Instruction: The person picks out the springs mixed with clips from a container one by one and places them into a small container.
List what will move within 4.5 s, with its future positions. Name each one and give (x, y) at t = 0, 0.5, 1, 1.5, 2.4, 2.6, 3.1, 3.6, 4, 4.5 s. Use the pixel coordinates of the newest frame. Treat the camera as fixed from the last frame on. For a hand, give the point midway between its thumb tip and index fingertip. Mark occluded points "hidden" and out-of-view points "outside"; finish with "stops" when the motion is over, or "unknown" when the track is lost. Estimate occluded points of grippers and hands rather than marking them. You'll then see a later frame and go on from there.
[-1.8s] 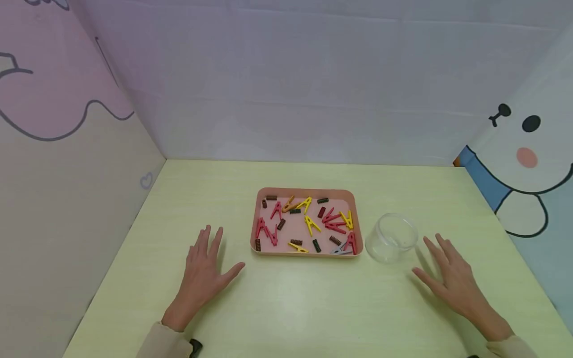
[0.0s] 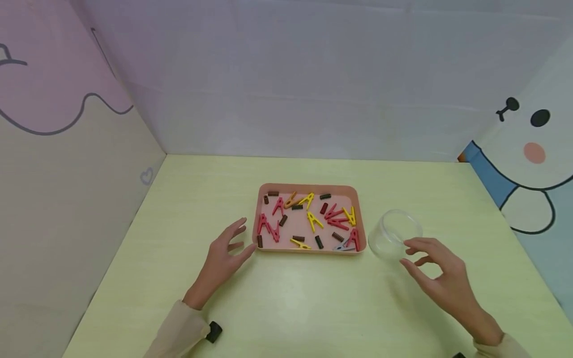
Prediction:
left hand: (250, 232) (256, 230) (261, 231) stops
right hand: (403, 254) (386, 251) (369, 247) (357, 245) (336, 238) (333, 238) (326, 237) (321, 238) (317, 242) (317, 242)

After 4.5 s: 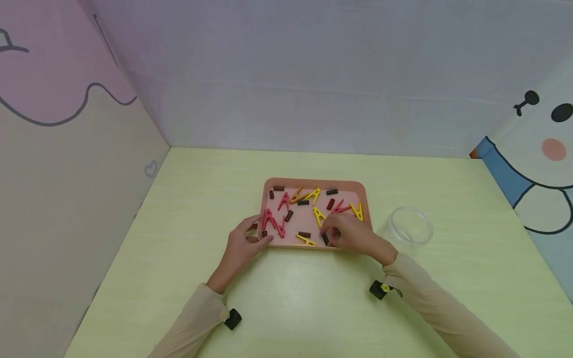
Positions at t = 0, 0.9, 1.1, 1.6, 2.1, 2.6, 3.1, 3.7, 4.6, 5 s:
dark green spring: (326, 239) (328, 236) (329, 236) (331, 235) (333, 231) (335, 234) (343, 232) (353, 231) (370, 229) (375, 229)
right hand: (323, 238) (323, 239) (325, 238) (328, 239) (332, 235) (334, 239) (342, 239) (352, 238) (370, 236) (375, 236)

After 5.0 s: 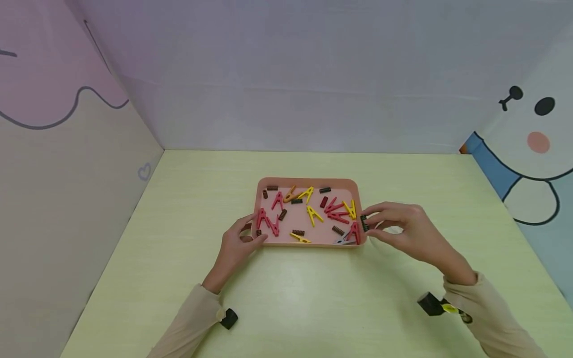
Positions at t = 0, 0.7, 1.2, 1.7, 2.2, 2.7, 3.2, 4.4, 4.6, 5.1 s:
dark green spring: (364, 223) (377, 220) (385, 219) (390, 217) (393, 215) (393, 216) (392, 216) (375, 223) stops
right hand: (365, 230) (378, 227) (385, 226) (390, 223) (393, 222) (392, 222) (391, 222) (389, 215) (385, 215) (372, 218)

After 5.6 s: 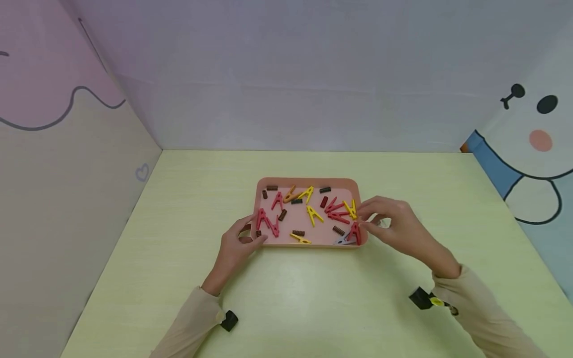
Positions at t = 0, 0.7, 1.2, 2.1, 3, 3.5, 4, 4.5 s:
right hand: (358, 223) (341, 226) (337, 228) (333, 231) (325, 233) (324, 235) (324, 232) (327, 231)

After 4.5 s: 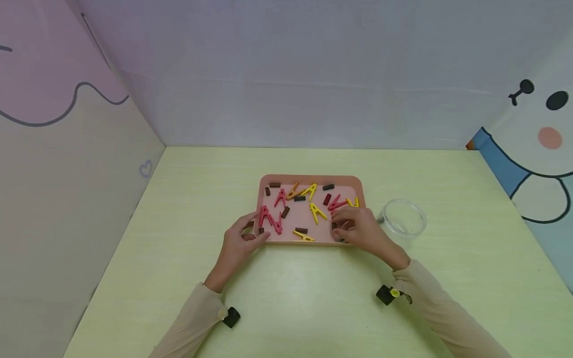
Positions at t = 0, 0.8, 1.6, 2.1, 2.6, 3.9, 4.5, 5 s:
brown spring: (335, 226) (338, 224) (346, 222) (353, 218) (361, 216) (379, 212) (385, 210) (389, 210)
right hand: (330, 228) (334, 226) (343, 226) (351, 224) (359, 222) (379, 218) (384, 216) (389, 216)

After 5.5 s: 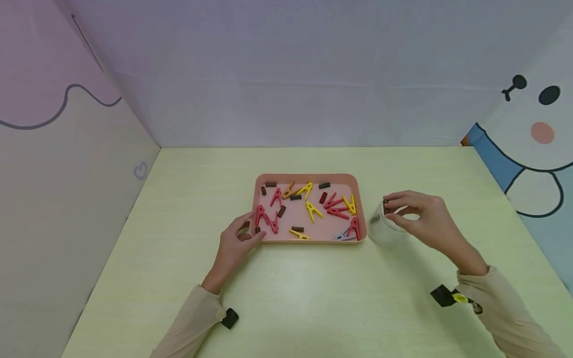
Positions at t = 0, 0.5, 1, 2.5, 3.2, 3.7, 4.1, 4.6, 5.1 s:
brown spring: (386, 208) (387, 210) (388, 211) (394, 224) stops
right hand: (386, 213) (386, 214) (385, 215) (383, 211) (369, 212) (355, 214) (341, 218) (329, 221) (319, 220)

